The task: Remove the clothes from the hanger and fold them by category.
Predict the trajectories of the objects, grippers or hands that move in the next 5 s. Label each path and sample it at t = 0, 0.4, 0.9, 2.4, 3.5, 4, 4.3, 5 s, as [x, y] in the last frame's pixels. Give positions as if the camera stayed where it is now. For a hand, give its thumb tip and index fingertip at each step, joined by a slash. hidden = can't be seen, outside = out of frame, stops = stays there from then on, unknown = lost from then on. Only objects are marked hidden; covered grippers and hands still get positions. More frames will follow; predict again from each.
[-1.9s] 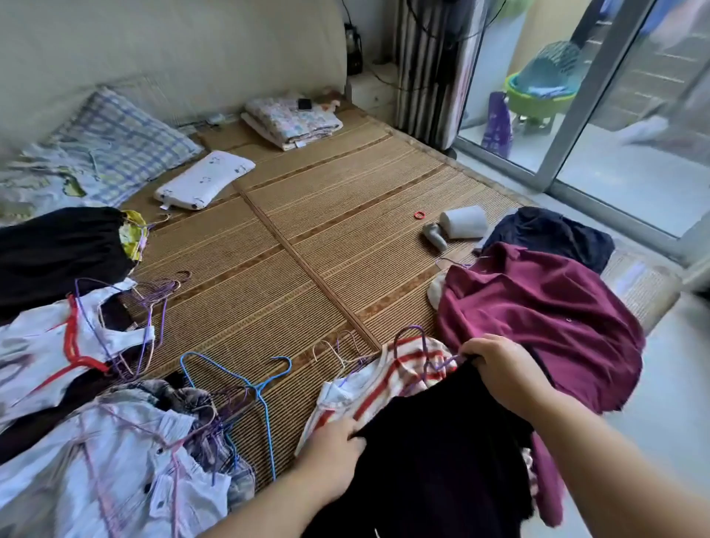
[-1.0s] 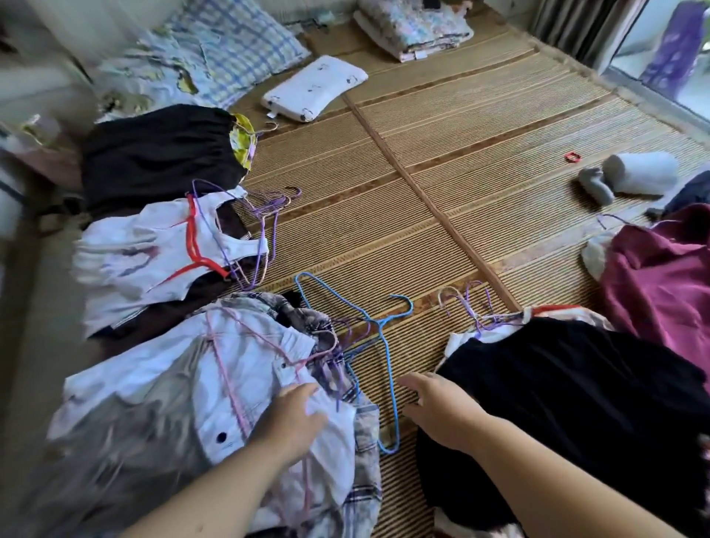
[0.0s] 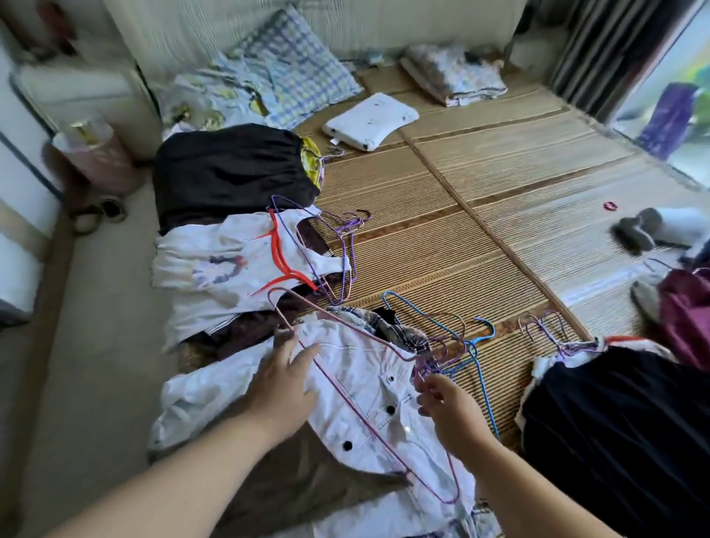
beige camisole on pink hanger: [294, 477] outside hidden outside [259, 260] [255, 245] [268, 254] [268, 254]
left hand: [316, 383]/[319, 338] [277, 360]/[281, 307] unknown
right hand: [422, 400]/[414, 397] [451, 413]/[436, 409] unknown

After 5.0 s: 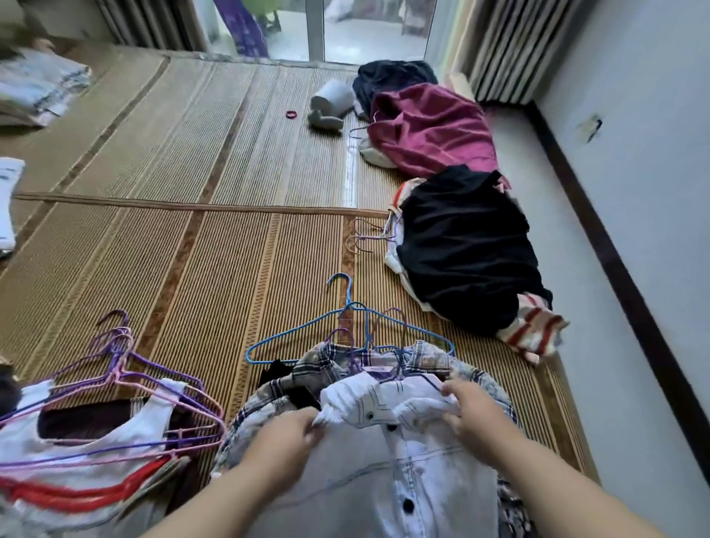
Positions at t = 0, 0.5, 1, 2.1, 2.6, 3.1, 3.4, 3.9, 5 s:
white button shirt on hanger: [388, 471] outside hidden hidden outside outside outside [614, 1] [421, 126]
left hand: [324, 424]/[309, 439] outside unknown
right hand: [446, 413]/[436, 398] outside unknown

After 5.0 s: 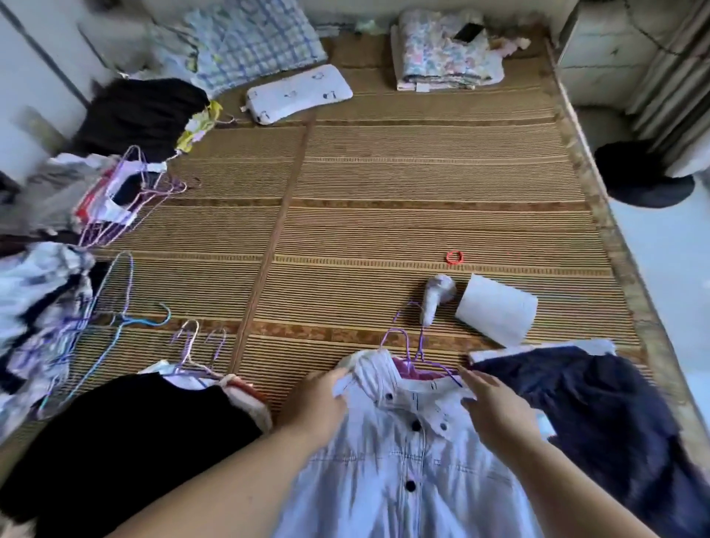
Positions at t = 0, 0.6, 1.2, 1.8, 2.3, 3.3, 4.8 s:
white button shirt on hanger: [405, 466] [454, 514] stops
floral blouse with black collar on hanger: [28, 300] [28, 300] [28, 300] [28, 300] [28, 300] outside hidden
left hand: [345, 393]/[348, 364] outside unknown
right hand: [462, 393]/[456, 360] outside unknown

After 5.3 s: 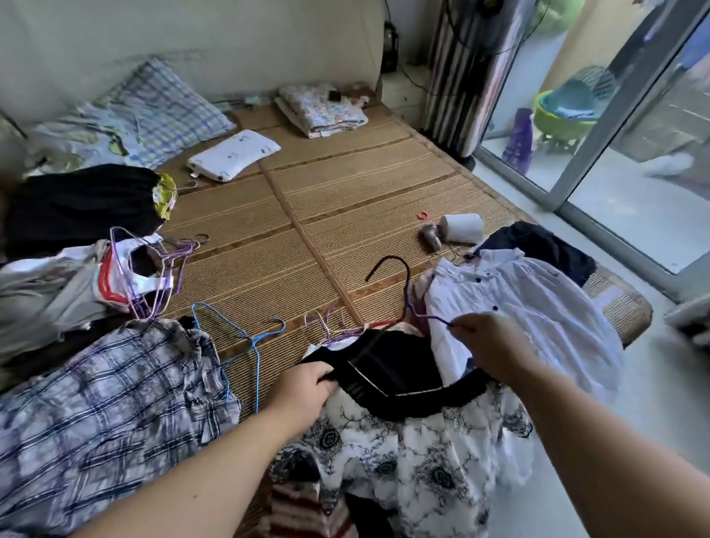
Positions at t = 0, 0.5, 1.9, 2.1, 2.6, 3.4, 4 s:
floral blouse with black collar on hanger: [405, 455] [336, 382] [388, 353] stops
plaid shirt on hanger: [111, 416] [111, 416] [111, 416] [96, 410] [122, 360] outside outside
left hand: [335, 376]/[344, 373] [288, 350]/[290, 353] [168, 400]/[173, 392] [169, 385]/[165, 367] [69, 285]/[77, 246] outside [665, 306]/[672, 307]
right hand: [451, 329]/[447, 328] [362, 321]/[362, 327] [205, 368]/[216, 373] [208, 360]/[207, 367] [175, 285]/[172, 293] outside outside

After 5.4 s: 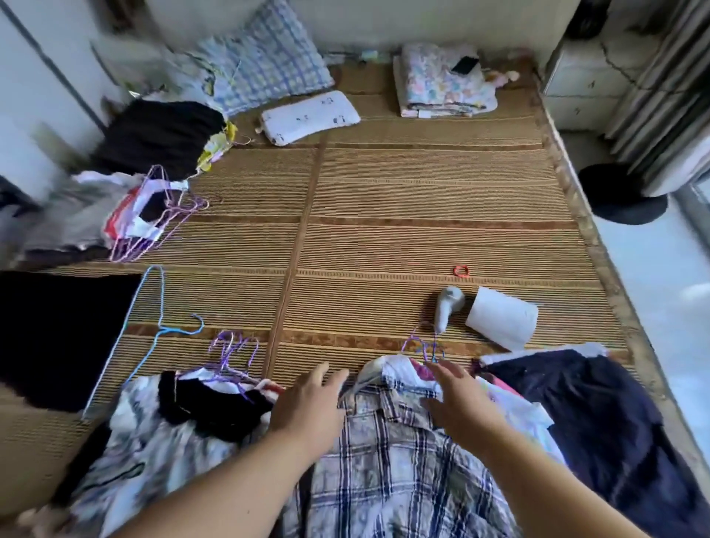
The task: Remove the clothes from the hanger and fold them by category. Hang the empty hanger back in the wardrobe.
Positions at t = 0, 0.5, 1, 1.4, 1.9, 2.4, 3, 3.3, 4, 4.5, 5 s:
plaid shirt on hanger: [394, 471] hidden hidden hidden hidden hidden hidden [286, 438] stops
left hand: [338, 399]/[347, 358] outside outside outside outside outside outside outside outside [68, 300]/[94, 301] [80, 298]/[109, 308]
right hand: [420, 396]/[423, 357] [24, 503]/[26, 443] outside outside outside outside outside outside outside [85, 350]/[110, 362] [100, 353]/[127, 371]

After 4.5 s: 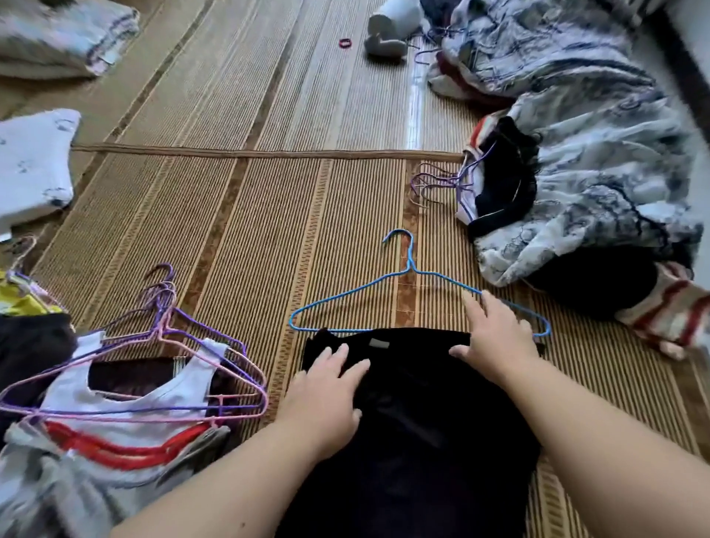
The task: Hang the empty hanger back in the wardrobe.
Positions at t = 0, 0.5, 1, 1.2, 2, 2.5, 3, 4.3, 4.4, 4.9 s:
black skirt on blue hanger: [422, 444] [420, 429] [401, 466] outside hidden hidden hidden outside outside hidden
left hand: [362, 401]/[368, 349] [347, 410]/[364, 365] [332, 386]/[339, 307] unknown
right hand: [448, 345]/[466, 289] [447, 328]/[469, 281] [500, 326]/[502, 346] unknown

